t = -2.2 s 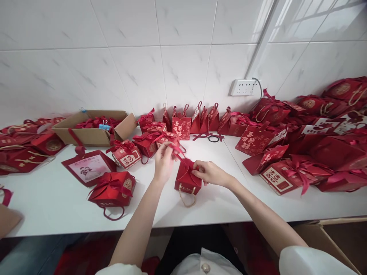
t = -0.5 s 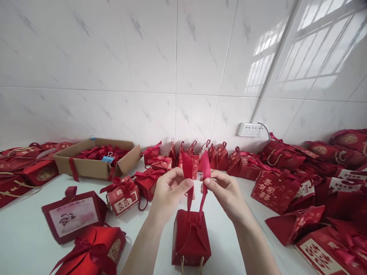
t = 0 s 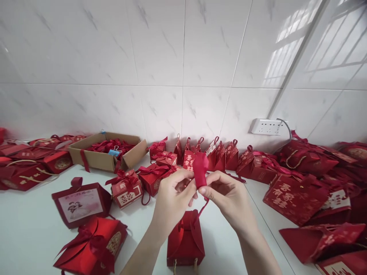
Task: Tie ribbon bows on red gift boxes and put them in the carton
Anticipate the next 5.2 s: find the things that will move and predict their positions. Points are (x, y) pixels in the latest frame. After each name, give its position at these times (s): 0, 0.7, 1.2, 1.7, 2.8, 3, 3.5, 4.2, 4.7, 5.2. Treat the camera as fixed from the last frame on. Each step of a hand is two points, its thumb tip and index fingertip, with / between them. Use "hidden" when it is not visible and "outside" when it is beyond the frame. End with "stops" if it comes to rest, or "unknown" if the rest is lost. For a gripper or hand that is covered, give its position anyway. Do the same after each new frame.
left hand: (200, 180)/(199, 188) (193, 174)/(200, 183) (193, 174)/(201, 177) (193, 180)/(202, 179) (157, 196)/(162, 199) (145, 212)/(146, 223) (136, 225)/(138, 231) (136, 235)/(132, 235) (170, 230)/(158, 245) (166, 229)/(156, 242)
right hand: (198, 189)/(203, 190) (197, 190)/(198, 194) (193, 192)/(198, 188) (201, 185)/(200, 191) (218, 198)/(225, 199) (235, 211)/(240, 205) (246, 224)/(251, 214) (241, 223)/(244, 214) (202, 224)/(205, 240) (206, 230)/(213, 239)

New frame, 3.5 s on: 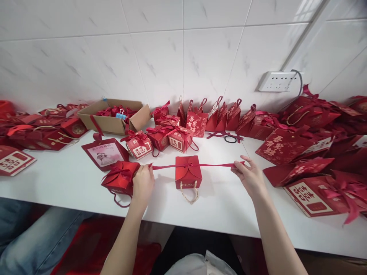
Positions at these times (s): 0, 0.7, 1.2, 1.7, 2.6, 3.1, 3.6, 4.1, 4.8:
red gift box with gold rope handles: (188, 172) (188, 173) (188, 172) (188, 172) (190, 180) stops
left hand: (150, 166)/(151, 171) (151, 172)/(147, 173) (175, 167)/(167, 176) (172, 166)/(166, 174) (174, 177)/(174, 180) (178, 185)/(179, 177) (176, 175)/(173, 180) (188, 163)/(191, 165) (185, 167)/(185, 170)
right hand: (234, 161)/(240, 157) (231, 162)/(235, 158) (199, 162)/(202, 172) (202, 164)/(207, 171) (204, 175)/(205, 182) (190, 170)/(185, 172) (191, 171)/(189, 169) (191, 174)/(191, 172) (189, 171)/(193, 174)

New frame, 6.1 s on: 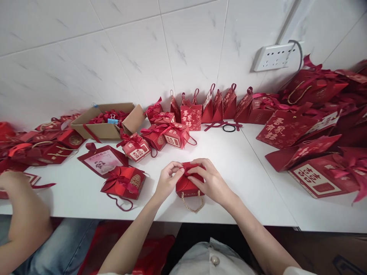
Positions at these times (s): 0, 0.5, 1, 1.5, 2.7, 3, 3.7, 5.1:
left hand: (184, 169)/(183, 170) (184, 170)/(182, 171) (184, 170)/(184, 172) (177, 178)/(177, 180) (179, 178)/(176, 188) (178, 180)/(176, 189) (175, 179)/(175, 187) (170, 178)/(169, 183)
right hand: (191, 175)/(188, 174) (192, 174)/(191, 174) (197, 170)/(194, 173) (207, 169)/(201, 174) (201, 165)/(204, 175) (201, 165)/(205, 175) (205, 166)/(208, 177) (192, 179)/(192, 169)

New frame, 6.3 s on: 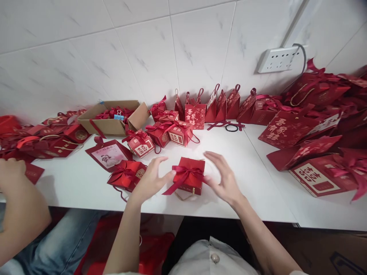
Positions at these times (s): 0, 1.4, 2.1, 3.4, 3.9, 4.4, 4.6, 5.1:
red gift box with gold rope handles: (190, 176) (192, 175) (192, 175) (197, 173) (221, 171) (316, 193) outside outside
left hand: (175, 171)/(172, 161) (181, 160)/(175, 172) (179, 166)/(178, 177) (177, 167)/(174, 178) (206, 168)/(205, 170) (333, 230)/(356, 242) outside outside
right hand: (204, 172)/(201, 158) (205, 158)/(210, 174) (201, 166)/(204, 174) (200, 186)/(207, 151) (218, 184)/(241, 149) (301, 205)/outside (343, 223)/outside unknown

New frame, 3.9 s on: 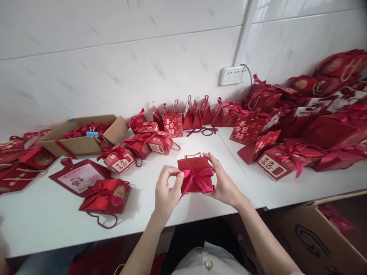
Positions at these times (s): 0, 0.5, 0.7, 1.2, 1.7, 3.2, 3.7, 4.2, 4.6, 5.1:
red gift box with gold rope handles: (196, 174) (264, 178) (320, 187) outside outside hidden hidden hidden hidden hidden
red gift box with dark red cord handles: (106, 196) (106, 196) (106, 196) (106, 196) (106, 196) (106, 196) (106, 196) (106, 196) (102, 201) (150, 191)
left hand: (183, 174)/(183, 175) (277, 205)/(290, 210) (305, 191)/(319, 194) (344, 223)/(356, 220) (320, 227)/(332, 230) (309, 220)/(334, 216) unknown
right hand: (197, 187)/(209, 151) (259, 191)/(307, 168) (288, 198)/outside outside outside outside (274, 203)/(271, 207) (199, 190)/(194, 191) (196, 190)/(196, 192) (195, 189)/(196, 190)

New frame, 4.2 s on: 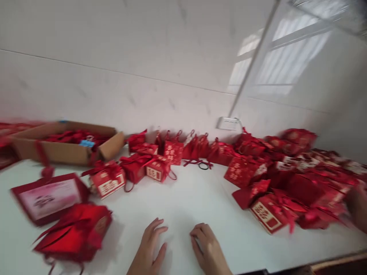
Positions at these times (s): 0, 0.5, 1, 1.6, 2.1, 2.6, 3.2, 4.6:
red gift box with dark red cord handles: (76, 233) (75, 237) (138, 229) (208, 245) (210, 240) (206, 238) (205, 236) (202, 237)
left hand: (161, 240)/(167, 229) (82, 243)/(27, 248) (142, 245)/(109, 231) (198, 242)/(190, 222) (195, 227)/(187, 236) (196, 222)/(188, 239) (192, 231)/(192, 224) (191, 218)/(184, 234)
right hand: (196, 236)/(190, 237) (193, 235)/(192, 238) (194, 234)/(193, 236) (234, 224)/(222, 227) (221, 223)/(228, 233) (220, 217)/(226, 234) (221, 216)/(224, 231) (219, 219)/(223, 234)

